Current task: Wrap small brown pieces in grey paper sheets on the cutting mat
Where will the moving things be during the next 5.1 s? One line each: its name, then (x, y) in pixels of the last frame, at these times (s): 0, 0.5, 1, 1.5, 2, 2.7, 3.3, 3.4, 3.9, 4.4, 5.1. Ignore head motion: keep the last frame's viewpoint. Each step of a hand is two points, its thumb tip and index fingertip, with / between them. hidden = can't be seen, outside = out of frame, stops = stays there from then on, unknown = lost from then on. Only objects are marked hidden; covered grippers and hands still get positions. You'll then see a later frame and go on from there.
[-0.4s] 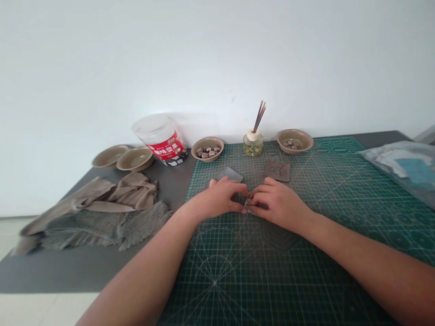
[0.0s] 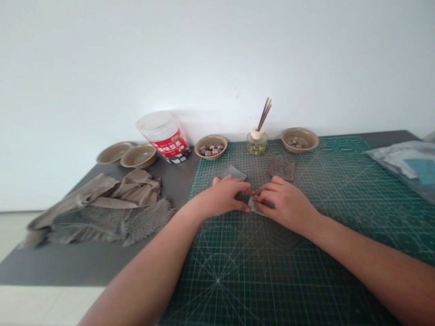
small blue-grey sanding sheet: (253, 205) (252, 204) (260, 204) (268, 197) (269, 196) (319, 167) (314, 165) stops
brown and light grey sanding pad: (282, 168) (282, 168) (282, 168) (282, 168) (282, 168) (281, 170) (274, 168) (271, 173) (267, 174) (276, 178) (280, 179)
small brown piece: (256, 198) (253, 207) (253, 186) (248, 180) hidden hidden hidden hidden hidden (261, 182) (262, 185)
left hand: (250, 212)/(250, 200) (250, 211)/(252, 199) (253, 191)/(254, 188) (248, 182)/(249, 180) (244, 179)/(250, 177) (228, 162)/(233, 160) (240, 170)/(242, 166) (241, 171)/(242, 165) (244, 174)/(243, 166) (261, 189)/(258, 182) (265, 192)/(259, 186)
right hand: (255, 204)/(259, 207) (256, 209)/(259, 210) (259, 210)/(261, 192) (266, 208)/(263, 196) (268, 199)/(267, 197) (278, 176)/(276, 160) (281, 175)/(278, 162) (278, 180)/(274, 167) (267, 182)/(269, 175) (276, 183)/(279, 185) (271, 187)/(271, 184)

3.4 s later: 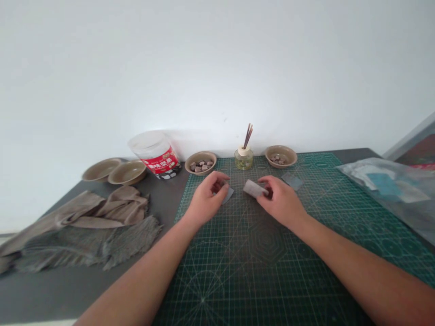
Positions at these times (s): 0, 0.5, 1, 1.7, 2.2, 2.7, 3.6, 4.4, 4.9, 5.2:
brown and light grey sanding pad: (256, 188) (253, 189) (259, 194) (263, 194) (259, 200) (259, 203) (258, 203) (257, 204) (263, 197) (257, 197)
small brown piece: hidden hidden (246, 198) (247, 200) (245, 204) (246, 205) (244, 204) (247, 209) (245, 204) (244, 202)
left hand: (227, 187)/(229, 182) (231, 190)/(230, 182) (246, 204)/(243, 198) (249, 207)/(245, 201) (251, 216)/(244, 202) (252, 215)/(249, 204) (248, 210)/(249, 202) (250, 215)/(238, 203) (248, 213)/(238, 199) (248, 211)/(245, 198)
right hand: (262, 195)/(258, 183) (253, 196)/(254, 190) (259, 198)/(261, 200) (255, 202)/(255, 199) (251, 208)/(250, 203) (254, 206)/(248, 207) (254, 206)/(247, 205) (251, 207)/(253, 211) (255, 198)/(257, 203) (257, 196)/(249, 193)

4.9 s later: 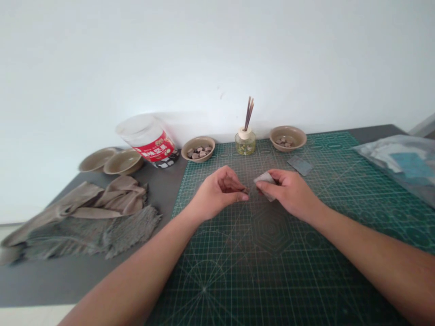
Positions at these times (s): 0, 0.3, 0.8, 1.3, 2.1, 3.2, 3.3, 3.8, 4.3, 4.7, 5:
brown and light grey sanding pad: (266, 184) (259, 184) (260, 184) (260, 188) (259, 193) (258, 192) (262, 186) (266, 182) (256, 184) stops
left hand: (249, 201)/(238, 186) (249, 199)/(246, 185) (249, 198)/(244, 184) (251, 200)/(247, 189) (252, 203)/(250, 195) (251, 203)/(248, 196) (250, 200)/(247, 191) (247, 192)/(245, 188) (246, 196)/(244, 194) stops
right hand: (257, 185)/(259, 190) (259, 183)/(250, 180) (255, 187)/(248, 175) (255, 193)/(249, 188) (255, 198)/(250, 195) (254, 197)/(251, 195) (257, 189)/(258, 188) (263, 179)/(259, 169) (247, 185)/(250, 182) stops

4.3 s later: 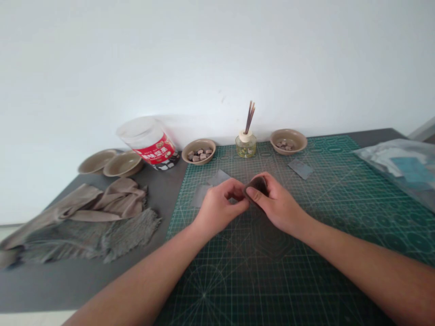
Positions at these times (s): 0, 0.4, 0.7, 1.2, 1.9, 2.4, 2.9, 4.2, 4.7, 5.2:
brown and light grey sanding pad: (258, 187) (261, 186) (261, 186) (261, 187) (267, 182) (257, 189) (267, 181) (261, 188) (269, 179) (261, 189)
left hand: (247, 200)/(245, 197) (249, 201)/(246, 201) (249, 201)/(248, 198) (248, 202)/(244, 202) (253, 201)/(248, 198) (249, 203)/(245, 207) (251, 204)/(247, 202) (248, 204)/(245, 207) (248, 200)/(245, 199) (245, 198)/(245, 198)
right hand: (248, 189)/(252, 186) (248, 189)/(253, 186) (249, 188)/(255, 185) (247, 190)/(253, 189) (256, 182)/(260, 181) (247, 191)/(253, 187) (256, 177)/(260, 183) (248, 191)/(253, 188) (256, 178)/(261, 179) (249, 188)/(256, 189)

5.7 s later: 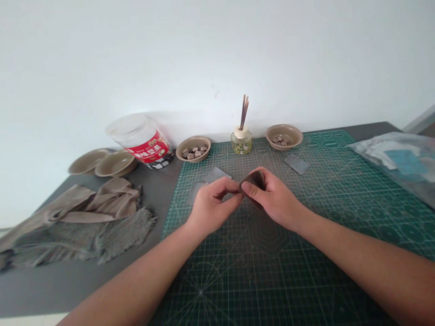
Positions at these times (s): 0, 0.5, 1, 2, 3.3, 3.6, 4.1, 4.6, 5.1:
brown and light grey sanding pad: (254, 184) (255, 187) (254, 191) (259, 186) (254, 191) (244, 225) (249, 224) (246, 212) (243, 211)
small brown piece: hidden hidden hidden hidden (222, 169) (233, 180) (250, 195) (260, 212) (248, 218)
left hand: (243, 195)/(240, 194) (242, 191)/(243, 186) (242, 198)/(242, 199) (247, 199)/(246, 196) (225, 176)/(219, 174) (235, 187)/(227, 186) (249, 199)/(242, 200) (244, 216)/(252, 208) (244, 223)/(252, 206)
right hand: (244, 182)/(250, 181) (244, 182)/(250, 185) (244, 186)/(250, 185) (248, 180)/(253, 184) (253, 192)/(251, 191) (244, 243)/(243, 228) (251, 203)/(249, 198) (264, 217)/(258, 214) (256, 223)/(257, 228)

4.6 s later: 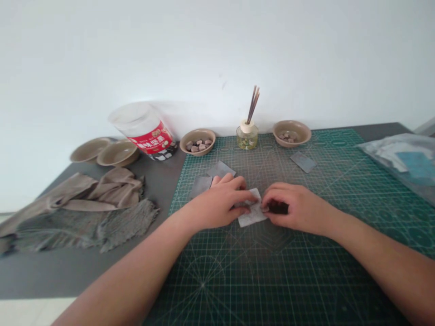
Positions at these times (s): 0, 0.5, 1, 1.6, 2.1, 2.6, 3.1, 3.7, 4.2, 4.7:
small brown piece: (264, 208) (252, 214) (257, 204) (256, 203) (253, 206) (258, 203) (260, 203) (261, 209) (256, 211) (261, 201)
left hand: (248, 212)/(256, 204) (248, 218)/(256, 202) (249, 220)/(257, 198) (249, 221)/(257, 198) (249, 222)/(254, 199) stops
right hand: (268, 214)/(263, 210) (260, 220)/(261, 224) (263, 212)/(264, 216) (261, 212)/(263, 215) (259, 214)/(259, 218) (263, 213)/(265, 216) (262, 211)/(264, 215) (262, 214)/(267, 219) (261, 218)/(265, 224) (264, 210)/(268, 213)

